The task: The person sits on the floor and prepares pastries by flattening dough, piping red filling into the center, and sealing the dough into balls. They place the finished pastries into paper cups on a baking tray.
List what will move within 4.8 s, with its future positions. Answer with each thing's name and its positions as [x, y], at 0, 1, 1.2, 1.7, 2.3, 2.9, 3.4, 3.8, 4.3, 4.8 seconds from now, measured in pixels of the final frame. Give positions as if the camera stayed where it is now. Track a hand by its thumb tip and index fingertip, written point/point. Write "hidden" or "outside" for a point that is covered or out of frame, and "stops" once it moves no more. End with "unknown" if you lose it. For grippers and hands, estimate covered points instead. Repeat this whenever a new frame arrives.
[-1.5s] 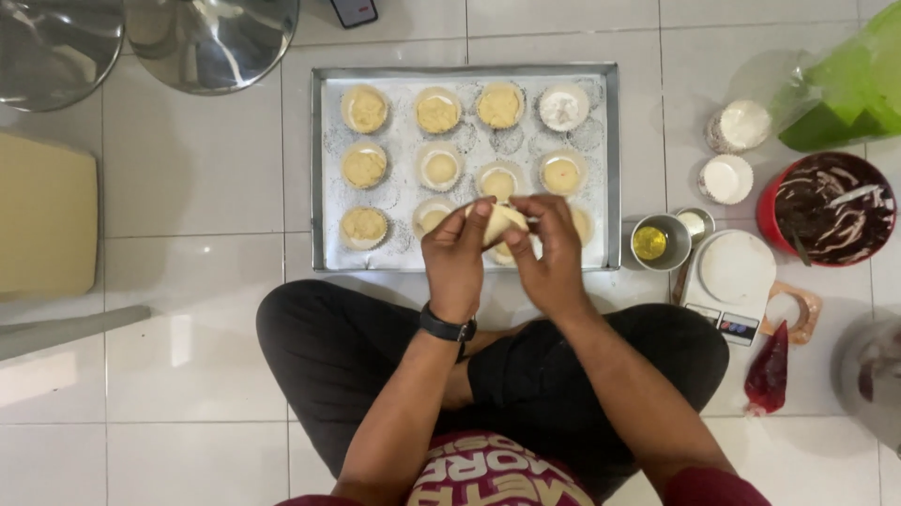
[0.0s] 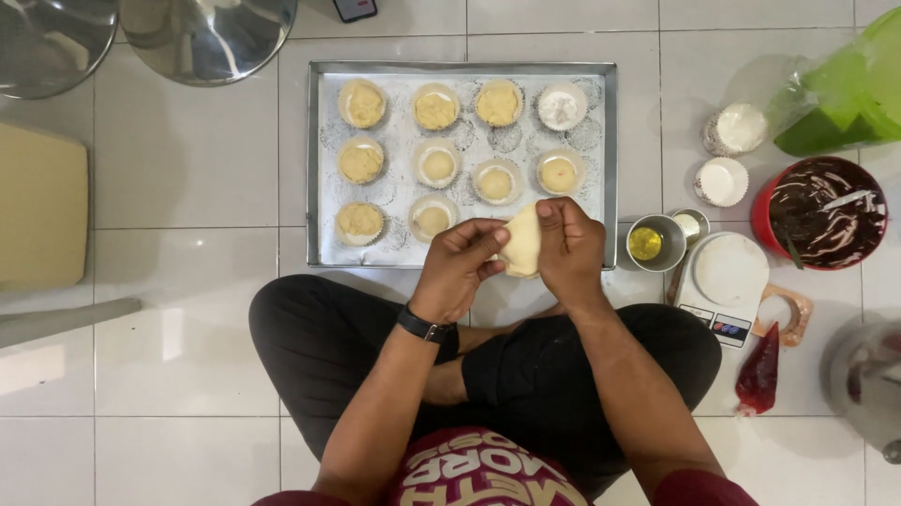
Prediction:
piece of pale yellow dough: [521, 240] [514, 249] [506, 239] [513, 246] [500, 244] [513, 259] [490, 257] [511, 257] [481, 250] [502, 247]
left hand: [504, 232]/[507, 223] [501, 238]/[502, 227] [490, 226]/[493, 211] [516, 247]/[502, 216] [494, 234]/[500, 224] [503, 233]/[505, 242] [487, 219]/[495, 243] [473, 214]/[505, 230] [452, 210]/[469, 233] [454, 228]/[483, 229]
right hand: [552, 198]/[534, 221] [540, 210]/[523, 217] [544, 204]/[510, 213] [525, 210]/[523, 217] [531, 215]/[513, 211] [525, 214]/[516, 227] [509, 236]/[499, 218] [530, 218]/[514, 233] [546, 206]/[508, 203] [533, 213]/[515, 226]

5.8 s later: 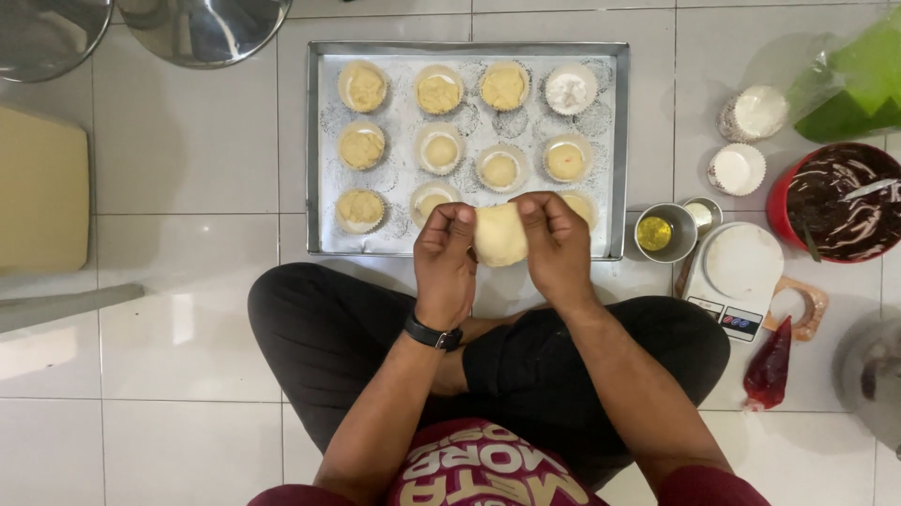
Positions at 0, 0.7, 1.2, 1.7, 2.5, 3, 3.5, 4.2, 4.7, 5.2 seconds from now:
piece of pale yellow dough: [500, 233] [491, 237] [503, 239] [498, 223] [494, 243] [495, 239] [482, 248] [490, 231] [478, 221] [633, 261]
left hand: [462, 209]/[471, 216] [483, 225]/[482, 221] [484, 228]/[486, 216] [459, 214]/[467, 204] [461, 209]/[473, 220] [450, 208]/[466, 222] [451, 212]/[462, 220] [459, 220]/[486, 229] [480, 221]/[476, 196] [625, 271]/[636, 234]
right hand: [531, 197]/[512, 201] [504, 240]/[500, 201] [530, 200]/[517, 212] [544, 197]/[523, 209] [578, 187]/[505, 209] [521, 207]/[509, 213] [508, 222]/[481, 235] [465, 281]/[477, 245] [531, 313]/[535, 275] [811, 422]/[826, 415]

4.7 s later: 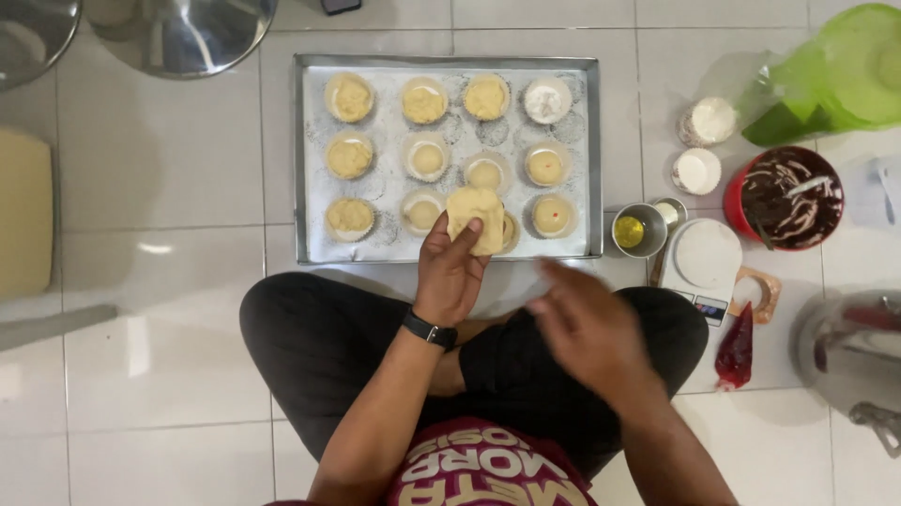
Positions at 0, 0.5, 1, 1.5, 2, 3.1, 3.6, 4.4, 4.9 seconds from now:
piece of pale yellow dough: [476, 221] [624, 251] [696, 278] [698, 288] [718, 299] [697, 321] [693, 319] [698, 314] [700, 314]
piping bag of red filling: [735, 350] [735, 350] [725, 347] [752, 350] [865, 392] [825, 343] [815, 349] stops
left hand: [479, 220]/[472, 197] [618, 259]/[624, 226] [695, 282]/[697, 248] [695, 289]/[696, 261] [710, 280]/[717, 275] [677, 303]/[702, 297] [672, 302]/[692, 297] [679, 296]/[653, 299] [680, 295]/[666, 298]
right hand: [534, 303]/[537, 267] [777, 397]/[789, 389] [713, 373]/[730, 375] [761, 384]/[765, 375] outside outside outside outside outside

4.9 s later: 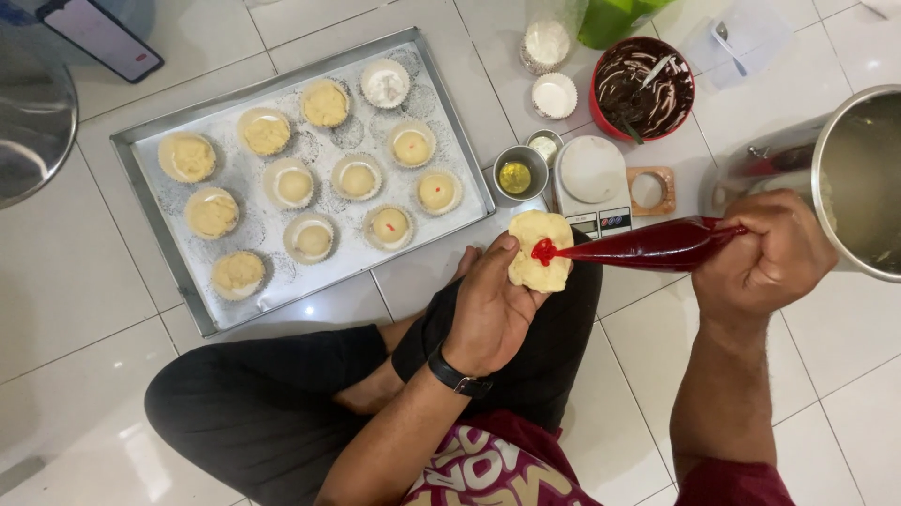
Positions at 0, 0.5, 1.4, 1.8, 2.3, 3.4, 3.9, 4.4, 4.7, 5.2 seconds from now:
piece of pale yellow dough: [541, 250] [542, 251] [559, 250] [595, 245] [579, 244] [559, 246] [471, 246] [425, 246] [422, 252] [416, 260]
piping bag of red filling: [659, 246] [655, 249] [678, 246] [697, 255] [700, 253] [655, 239] stops
left hand: [513, 241]/[510, 246] [514, 243]/[536, 228] [532, 240]/[552, 233] [565, 233]/[592, 218] [552, 229]/[564, 215] [537, 230]/[553, 215] [463, 287]/[473, 218] [427, 287]/[424, 211] [417, 283]/[406, 221] [418, 281]/[412, 244]
right hand: [756, 234]/[735, 231] [746, 236]/[722, 234] [762, 238]/[746, 233] [731, 251]/[742, 247] [718, 261]/[722, 261] [591, 226]/[576, 218] [504, 245]/[487, 231] [443, 263]/[436, 246] [443, 255]/[437, 253] [431, 257]/[424, 260]

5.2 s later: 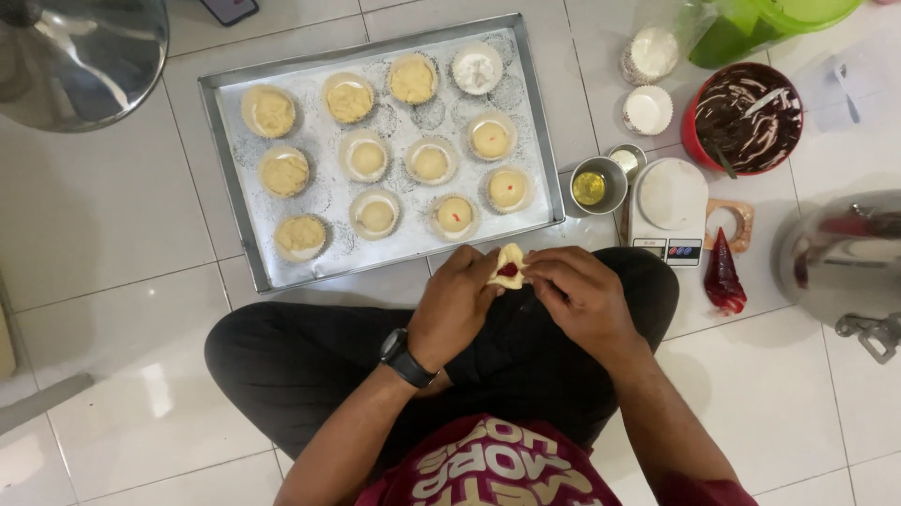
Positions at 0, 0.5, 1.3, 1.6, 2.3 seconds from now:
piece of pale yellow dough: [508, 267] [505, 277] [502, 275] [501, 278] [498, 287]
left hand: [503, 287]/[502, 247] [497, 289]/[499, 259] [499, 283]/[505, 269] [494, 278]/[494, 241] [503, 278]/[494, 249]
right hand: [529, 269]/[522, 270] [517, 278]/[510, 262] [511, 281]/[503, 269] [511, 276]/[502, 264] [518, 278]/[495, 260]

